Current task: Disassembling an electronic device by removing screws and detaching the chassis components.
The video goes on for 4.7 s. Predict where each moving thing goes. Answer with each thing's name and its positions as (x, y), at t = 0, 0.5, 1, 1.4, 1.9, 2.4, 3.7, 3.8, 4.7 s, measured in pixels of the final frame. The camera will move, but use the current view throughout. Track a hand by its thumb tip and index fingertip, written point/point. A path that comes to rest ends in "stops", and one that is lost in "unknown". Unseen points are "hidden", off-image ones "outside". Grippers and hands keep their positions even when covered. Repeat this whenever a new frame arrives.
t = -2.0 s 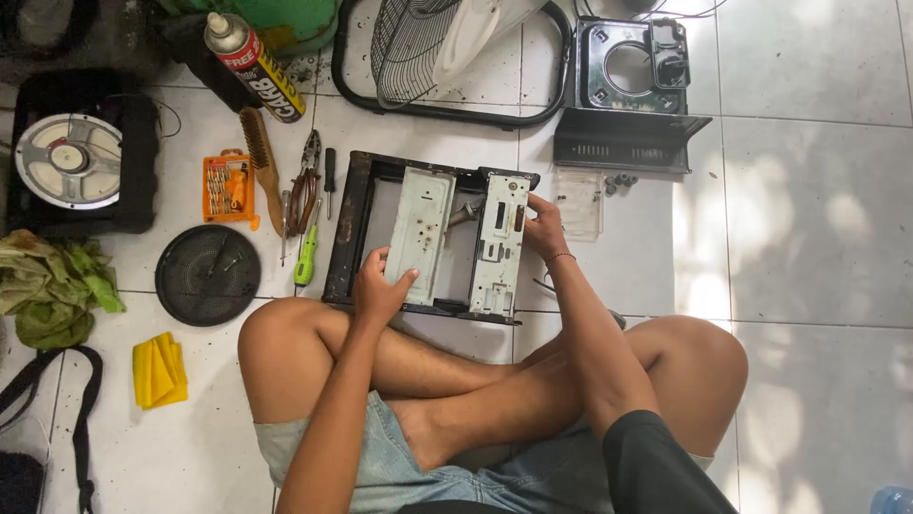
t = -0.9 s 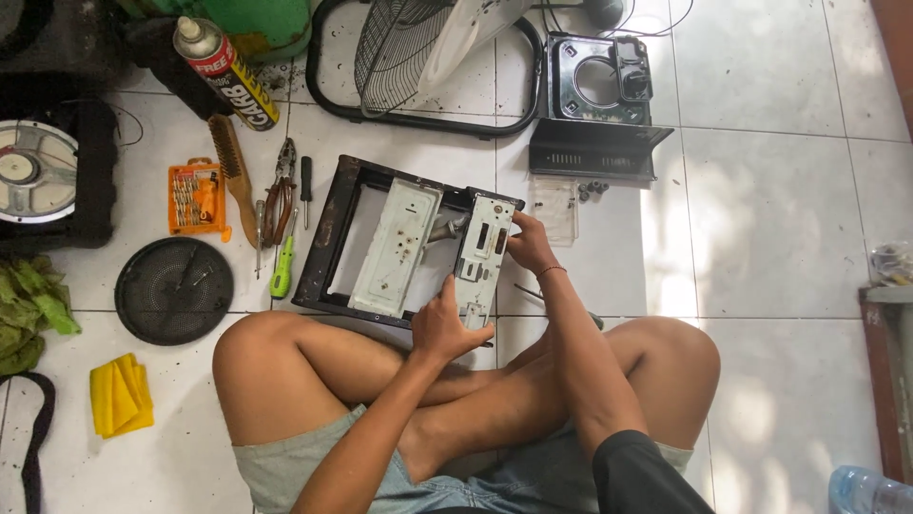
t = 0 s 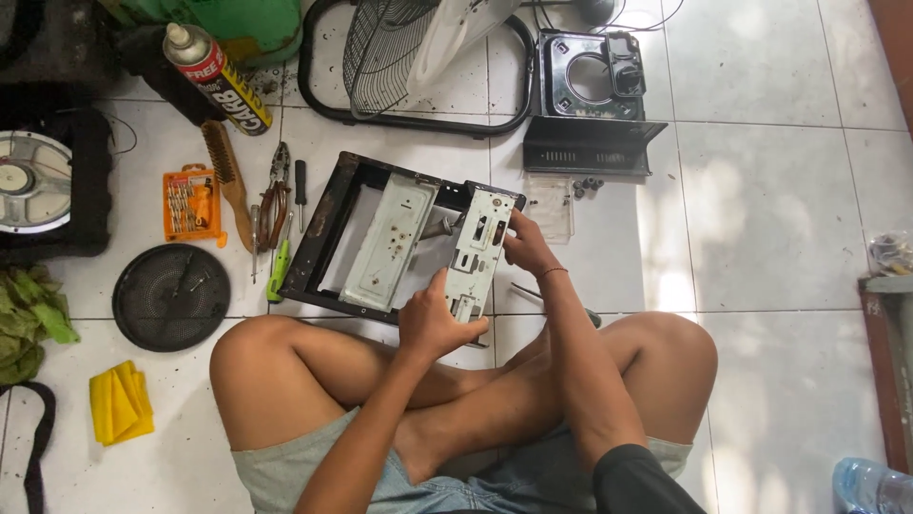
black metal chassis frame: (397, 243) (397, 243) (393, 239) (402, 239) (398, 232) (403, 232) (413, 237) stops
slotted silver metal bracket: (479, 253) (478, 251) (475, 249) (474, 244) (455, 227) (473, 234) (488, 242) stops
round burner head with tube: (439, 228) (439, 228) (439, 228) (439, 228) (439, 228) (439, 228) (439, 228) (439, 228) (404, 251)
small metal gas valve: hidden hidden hidden (506, 234) (499, 246) (519, 235) (540, 275) stops
left hand: (488, 319)/(454, 290) (483, 319)/(453, 296) (481, 318)/(451, 296) (481, 314)/(448, 276) (474, 300)/(427, 255) (485, 303)/(445, 258) (335, 291)/(313, 261) (340, 285)/(315, 260) (348, 284)/(333, 276)
right hand: (494, 230)/(494, 220) (489, 238)/(489, 215) (492, 239)/(492, 231) (476, 239)/(488, 227) (497, 265)/(492, 236) (511, 251)/(513, 227) (505, 226)/(504, 212) (460, 226)/(447, 213) (431, 252)/(434, 244)

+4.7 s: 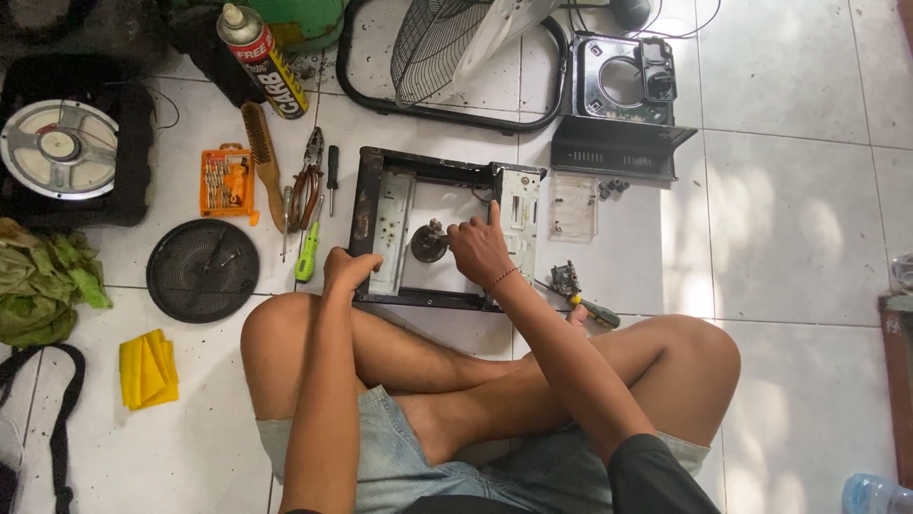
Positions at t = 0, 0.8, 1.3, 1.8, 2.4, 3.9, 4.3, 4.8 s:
round burner head with tube: (432, 243) (616, 264) (585, 252) (593, 260) stops
thin bent metal pipe: (479, 197) (479, 197) (479, 197) (479, 197) (479, 207) (522, 222) (517, 221) (572, 186)
left hand: (374, 273)/(359, 264) (379, 258)/(353, 257) (387, 260)/(360, 257) (385, 235)/(367, 261) (386, 234)/(363, 260) (394, 252)/(359, 235) stops
right hand: (457, 246)/(460, 239) (635, 275)/(641, 265) (603, 246)/(605, 235) (405, 237)/(420, 233) (461, 240)/(462, 231) (526, 226)/(517, 223) (520, 232)/(515, 228) (587, 201)/(588, 193)

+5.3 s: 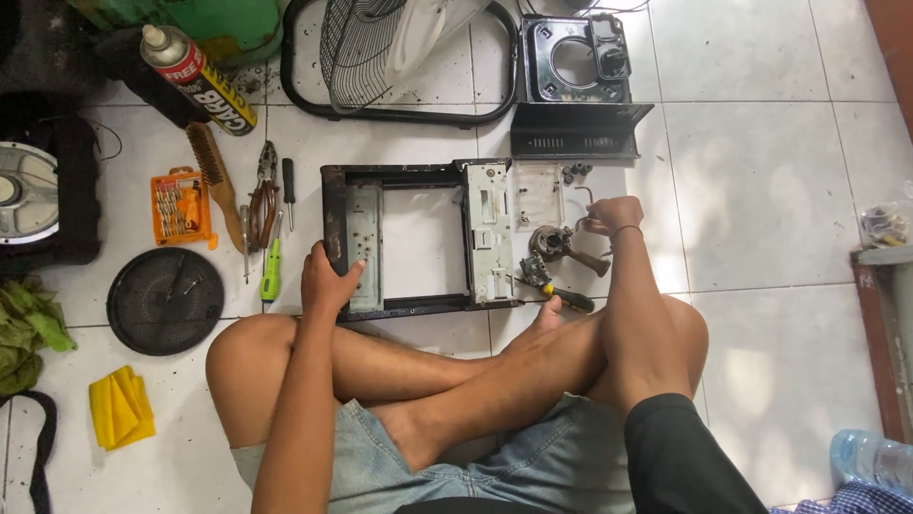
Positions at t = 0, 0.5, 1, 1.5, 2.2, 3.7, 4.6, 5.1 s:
gray rectangular metal plate: (364, 244) (364, 244) (364, 244) (366, 247) (391, 240) (390, 236) (385, 232) (392, 237)
left hand: (360, 261)/(320, 246) (359, 262)/(322, 245) (357, 261)/(320, 246) (356, 270)/(333, 256) (345, 267)/(321, 245) stops
right hand: (594, 210)/(602, 212) (579, 213)/(588, 215) (576, 196)/(591, 191) (379, 273)/(394, 272) (415, 253)/(416, 244) (416, 239)/(417, 232) (398, 278)/(427, 242) (428, 247)/(433, 252)

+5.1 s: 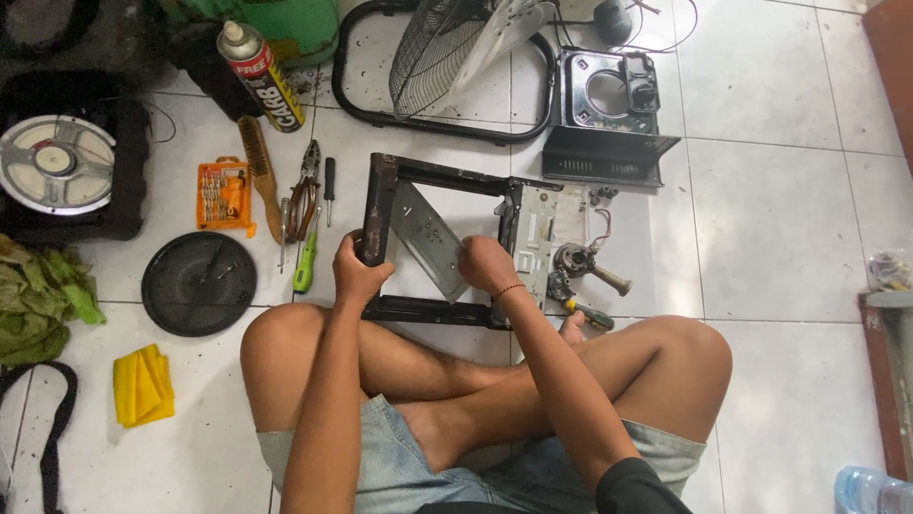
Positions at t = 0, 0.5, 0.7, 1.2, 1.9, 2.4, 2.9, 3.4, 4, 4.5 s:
black metal chassis frame: (449, 243) (443, 245) (440, 250) (446, 258) (444, 262) (444, 263) (444, 257) (442, 247) stops
gray rectangular metal plate: (429, 241) (491, 250) (580, 206) (607, 157) (602, 168) (603, 169) (611, 160) stops
slotted silver metal bracket: (534, 248) (534, 248) (534, 248) (534, 248) (534, 248) (534, 248) (534, 248) (534, 248) (520, 255) (517, 258)
left hand: (383, 268)/(366, 234) (381, 267)/(368, 243) (381, 272)/(370, 254) (383, 278)/(369, 264) (379, 279)/(363, 258) (380, 279)/(363, 257) (379, 276)/(365, 257) (375, 270)/(349, 247) (375, 278)/(361, 262) (371, 270)/(352, 261)
right hand: (463, 253)/(467, 259) (539, 248)/(536, 255) (643, 206)/(630, 197) (665, 145)/(654, 141) (651, 160)/(645, 152) (659, 156)/(647, 150) (654, 172)/(646, 163) (572, 253)/(571, 250) (530, 271)/(534, 264) (524, 263)/(523, 260)

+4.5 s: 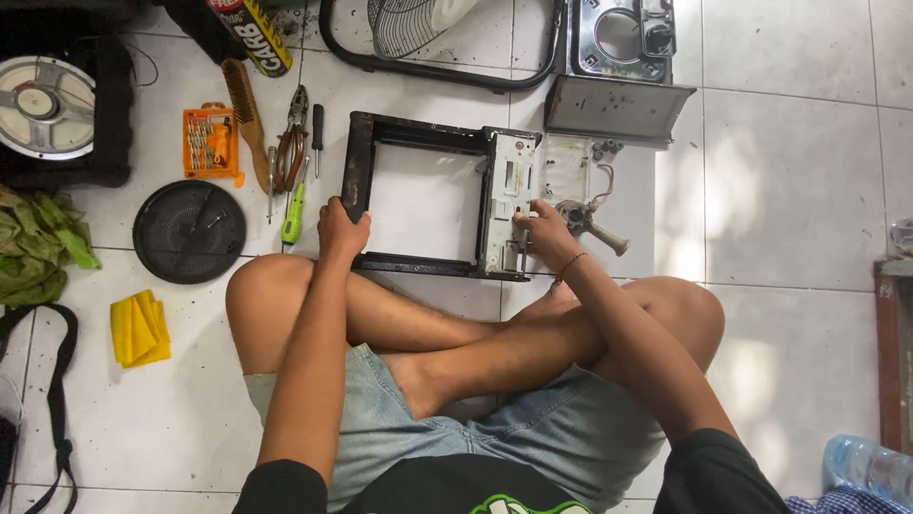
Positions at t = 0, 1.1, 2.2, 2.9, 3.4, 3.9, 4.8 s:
slotted silver metal bracket: (509, 204) (516, 194) (527, 191) (529, 193) (531, 202) (533, 195) (455, 232)
left hand: (361, 215)/(342, 205) (467, 270)/(461, 277) (470, 270)/(461, 275) (473, 272)/(461, 277) (469, 271)/(458, 279) (475, 279)/(466, 283) (447, 244)/(433, 250)
right hand: (519, 211)/(519, 209) (516, 202)/(518, 211) (546, 189)/(547, 225) (546, 186)/(554, 226) (554, 187)/(557, 222) (547, 223)/(560, 227) (484, 226)/(477, 188)

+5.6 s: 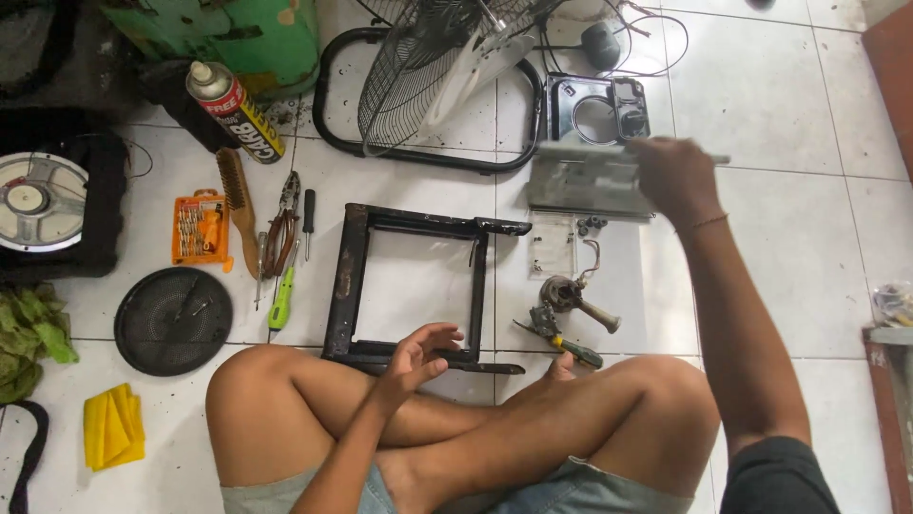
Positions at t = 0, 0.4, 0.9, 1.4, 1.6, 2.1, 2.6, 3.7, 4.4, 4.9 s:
black metal chassis frame: (417, 288) (417, 288) (417, 288) (417, 288) (417, 288) (415, 283) (412, 279) (394, 260) stops
slotted silver metal bracket: (613, 171) (612, 126) (603, 129) stops
left hand: (447, 365)/(455, 328) (441, 367)/(453, 332) (441, 365)/(454, 333) (441, 363)/(454, 332) (439, 339)/(438, 316) (358, 310)/(330, 302) (358, 303)/(331, 302) (338, 298)/(329, 285) (338, 294)/(329, 293) (333, 281)/(322, 275)
right hand: (649, 158)/(631, 151) (648, 106)/(635, 96) (633, 114)/(623, 106) (636, 119)/(622, 97) (611, 174)/(606, 157) (501, 358)/(504, 341) (498, 376)/(495, 366) (504, 323)/(501, 320) (554, 308)/(554, 304) (576, 335)/(581, 331)

